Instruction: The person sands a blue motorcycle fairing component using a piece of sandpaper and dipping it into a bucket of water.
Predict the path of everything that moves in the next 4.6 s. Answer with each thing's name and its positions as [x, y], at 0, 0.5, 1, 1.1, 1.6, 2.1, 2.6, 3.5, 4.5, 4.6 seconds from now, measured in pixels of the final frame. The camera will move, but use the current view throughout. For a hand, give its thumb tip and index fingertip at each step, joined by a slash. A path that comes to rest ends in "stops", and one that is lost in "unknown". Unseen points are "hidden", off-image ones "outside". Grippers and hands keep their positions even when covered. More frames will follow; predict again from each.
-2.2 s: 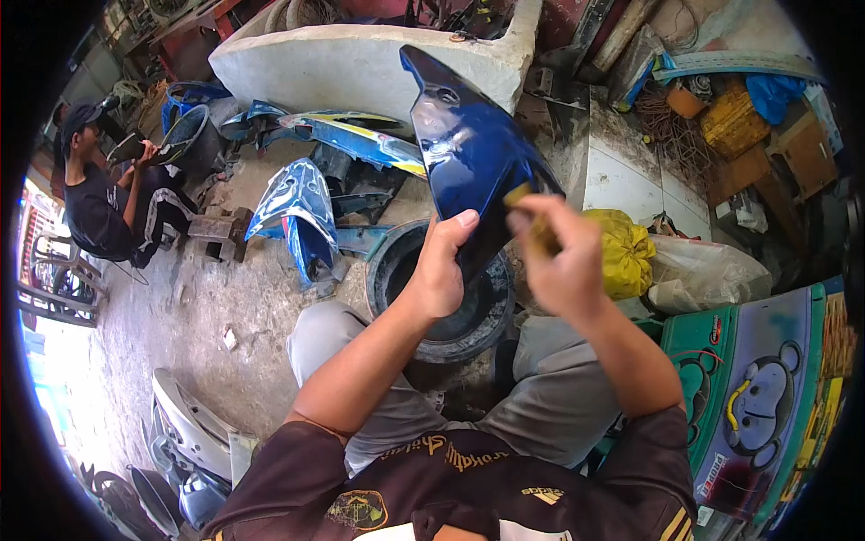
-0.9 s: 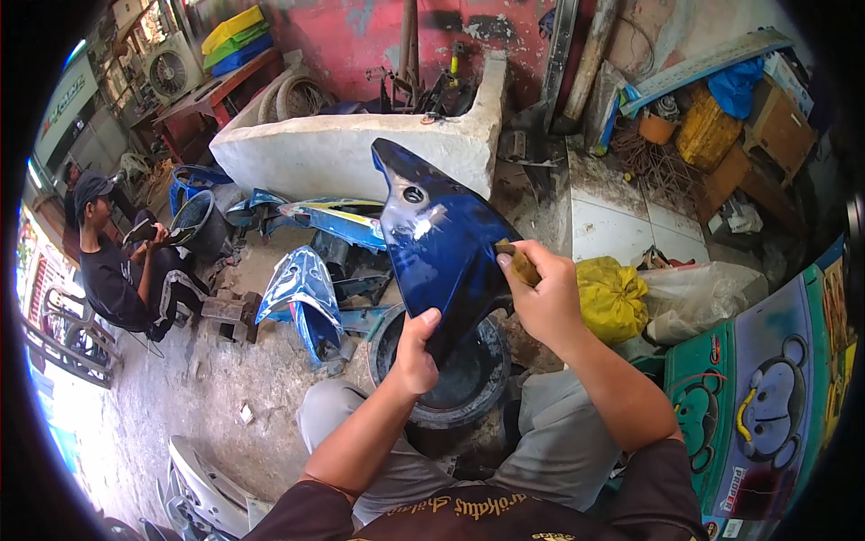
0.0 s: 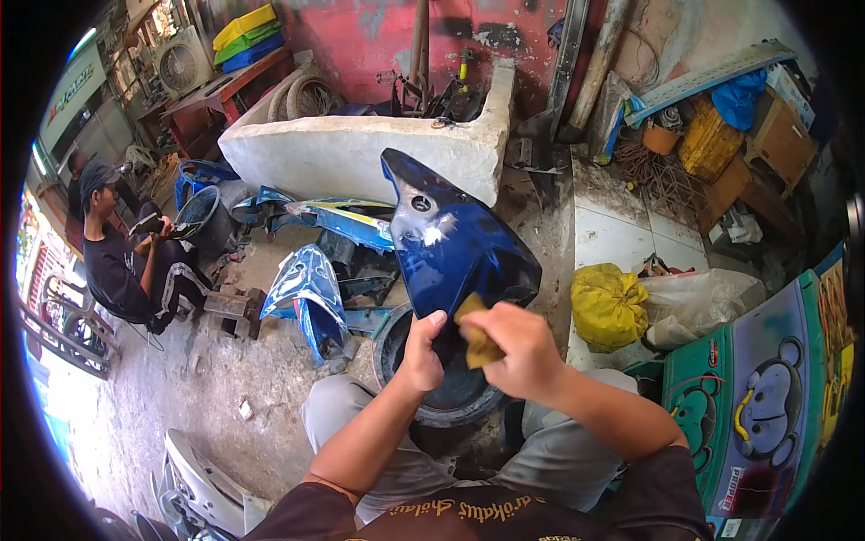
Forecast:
dark blue motorcycle fairing panel: [454, 253] [456, 255] [458, 254] [456, 255] [456, 253] [454, 262] [454, 255] [448, 252] [490, 328] [491, 330]
yellow-brown sandpaper piece: [477, 333] [508, 286] [489, 320] [495, 302] [517, 287] [478, 316] [513, 289] [515, 280] [531, 264] [524, 275]
left hand: [437, 315]/[464, 285] [442, 314]/[471, 285] [440, 318]/[466, 288] [437, 317]/[468, 289] [436, 316]/[465, 286] [420, 307]/[458, 288] [431, 314]/[463, 288] [443, 310]/[473, 277] [468, 360]/[490, 339] [465, 358]/[487, 337]
right hand: [485, 349]/[469, 323] [494, 291]/[498, 277] [491, 335]/[481, 311] [494, 311]/[488, 293] [503, 292]/[504, 280] [482, 329]/[471, 306] [507, 305]/[503, 282] [508, 309]/[497, 280] stops

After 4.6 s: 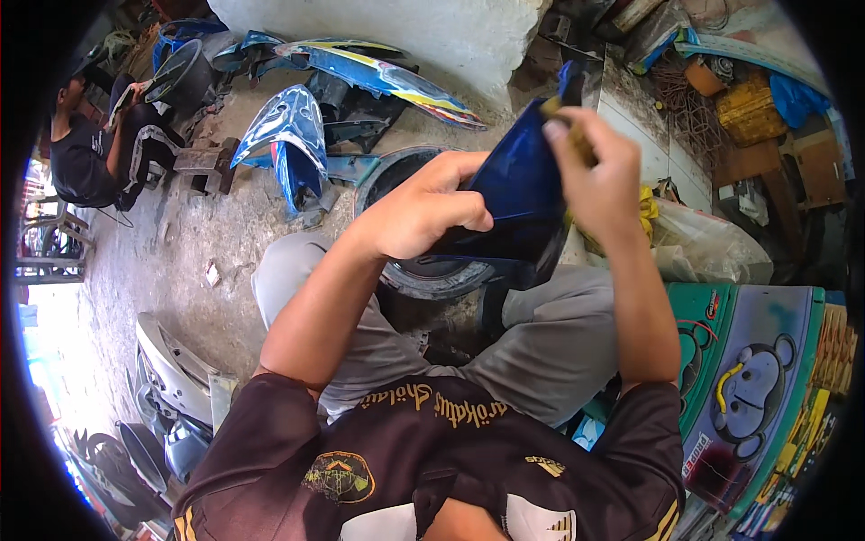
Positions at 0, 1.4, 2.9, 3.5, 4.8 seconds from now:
dark blue motorcycle fairing panel: [524, 189] [500, 228] [499, 187] [528, 166] [370, 92]
yellow-brown sandpaper piece: [573, 135] [523, 219] [523, 176] [582, 121] [444, 233]
left hand: [486, 220]/[515, 199] [472, 232]/[508, 217] [460, 232]/[494, 199] [477, 217]/[506, 187] [330, 121]/[346, 94]
right hand: [548, 167]/[539, 129] [527, 199]/[513, 167] [522, 186]/[517, 151] [556, 136]/[556, 114] [449, 239]/[450, 233]

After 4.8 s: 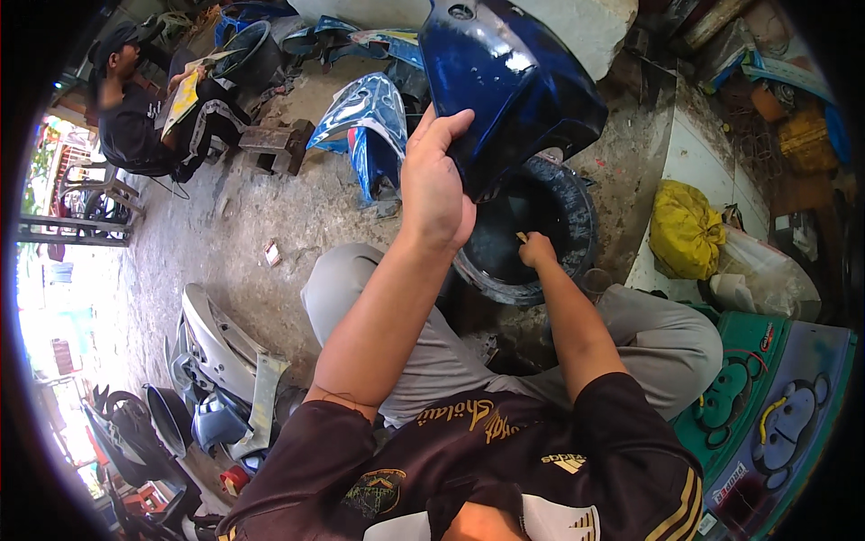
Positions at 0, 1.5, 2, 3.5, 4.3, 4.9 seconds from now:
dark blue motorcycle fairing panel: [506, 88] [540, 87] [593, 89] [629, 108] [621, 82] [628, 123]
yellow-brown sandpaper piece: [523, 238] [534, 226] [700, 147] [676, 128] [613, 127] [661, 99]
left hand: [463, 110]/[476, 85] [524, 95]/[526, 90] [581, 127]/[578, 110] [607, 204]/[617, 155] [603, 197]/[609, 146] [598, 192]/[611, 148]
right hand: [528, 245]/[529, 239] [534, 224]/[533, 217] [691, 137]/[697, 132] [656, 135]/[659, 114] [632, 163]/[631, 115] [664, 137]/[657, 99]

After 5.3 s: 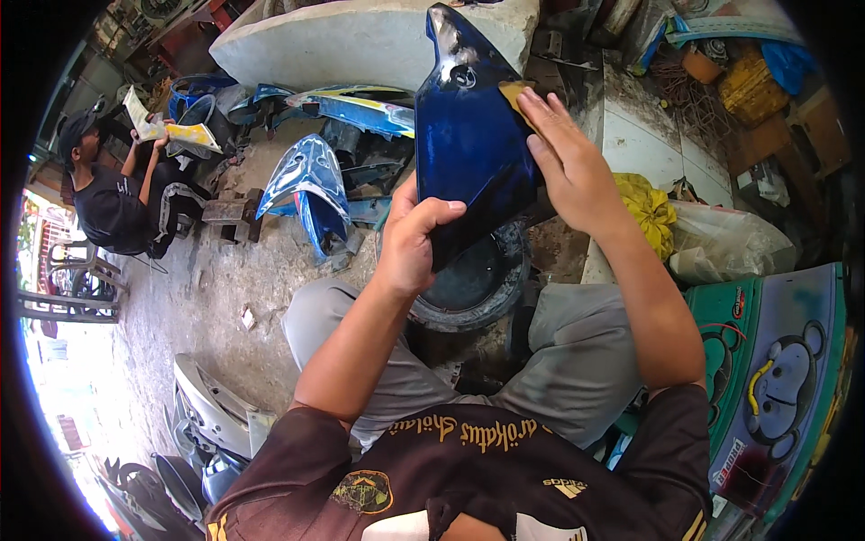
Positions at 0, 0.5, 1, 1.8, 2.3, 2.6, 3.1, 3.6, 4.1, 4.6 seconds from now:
dark blue motorcycle fairing panel: [473, 138] [453, 110] [469, 131] [462, 128] [460, 126] [458, 127] [456, 128] [437, 124] [449, 122] [442, 130]
yellow-brown sandpaper piece: [518, 100] [454, 143] [520, 94] [512, 103] [524, 96] [517, 93] [526, 95] [503, 101] [535, 84] [474, 117]
left hand: [450, 208]/[464, 164] [438, 209]/[453, 161] [444, 220]/[459, 174] [443, 224]/[459, 175] [436, 221]/[455, 172] [430, 218]/[449, 164] [424, 218]/[443, 166] [410, 216]/[431, 158] [412, 216]/[430, 160] [411, 216]/[437, 159]
right hand: [521, 149]/[514, 102] [486, 187]/[465, 134] [509, 151]/[508, 95] [521, 164]/[512, 109] [530, 148]/[522, 99] [538, 143]/[522, 98] [539, 147]/[526, 101] [532, 151]/[516, 106] [535, 142]/[527, 96] [504, 171]/[489, 118]

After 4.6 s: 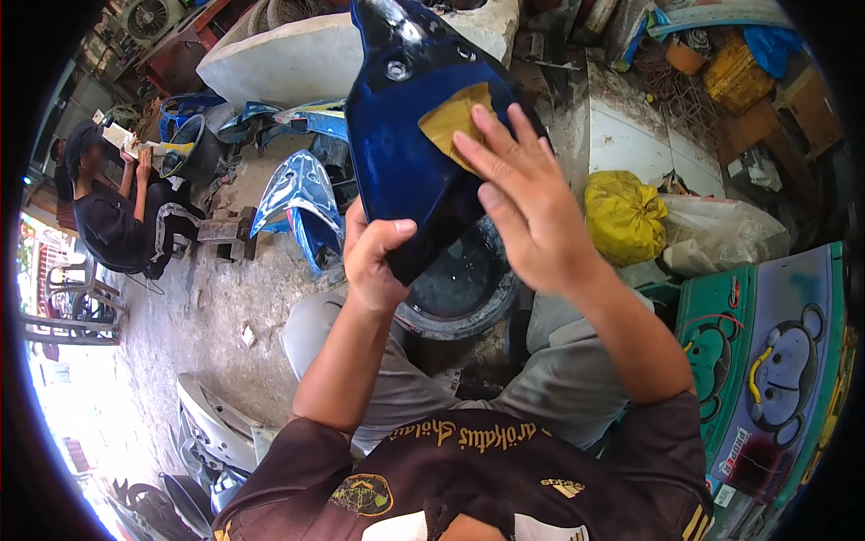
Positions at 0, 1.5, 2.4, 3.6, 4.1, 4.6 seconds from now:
yellow-brown sandpaper piece: [457, 127] [461, 135] [511, 114] [479, 135] [515, 111] [477, 125]
left hand: [400, 229]/[423, 171] [403, 226]/[423, 167] [394, 211]/[410, 162] [383, 212]/[399, 160] [387, 215]/[406, 162] [389, 212]/[408, 160]
right hand: [489, 179]/[472, 127] [488, 185]/[459, 137] [536, 167]/[510, 113] [528, 174]/[495, 129] [541, 148]/[511, 112] [529, 166]/[496, 130]

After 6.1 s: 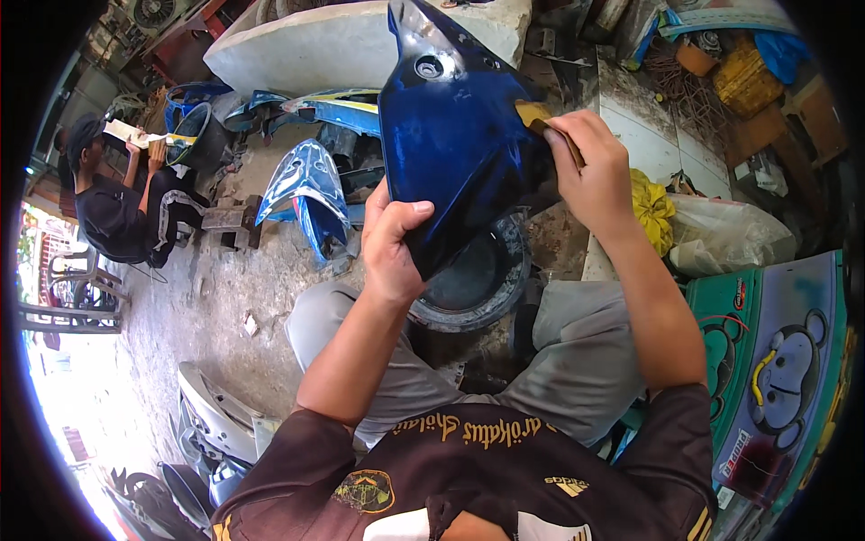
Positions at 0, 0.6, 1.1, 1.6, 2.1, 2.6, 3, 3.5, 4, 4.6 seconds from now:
dark blue motorcycle fairing panel: [457, 138] [456, 135] [457, 137] [472, 138] [461, 135] [474, 139] [472, 137] [474, 137] [465, 138] [474, 139]
yellow-brown sandpaper piece: [547, 128] [546, 132] [546, 139] [569, 134] [546, 139] [562, 133] [556, 135] [566, 134] [552, 143] [559, 135]
left hand: [415, 209]/[436, 156] [410, 207]/[430, 156] [415, 214]/[438, 161] [425, 223]/[450, 163] [420, 220]/[445, 162] [427, 223]/[455, 166] [426, 217]/[454, 165] stops

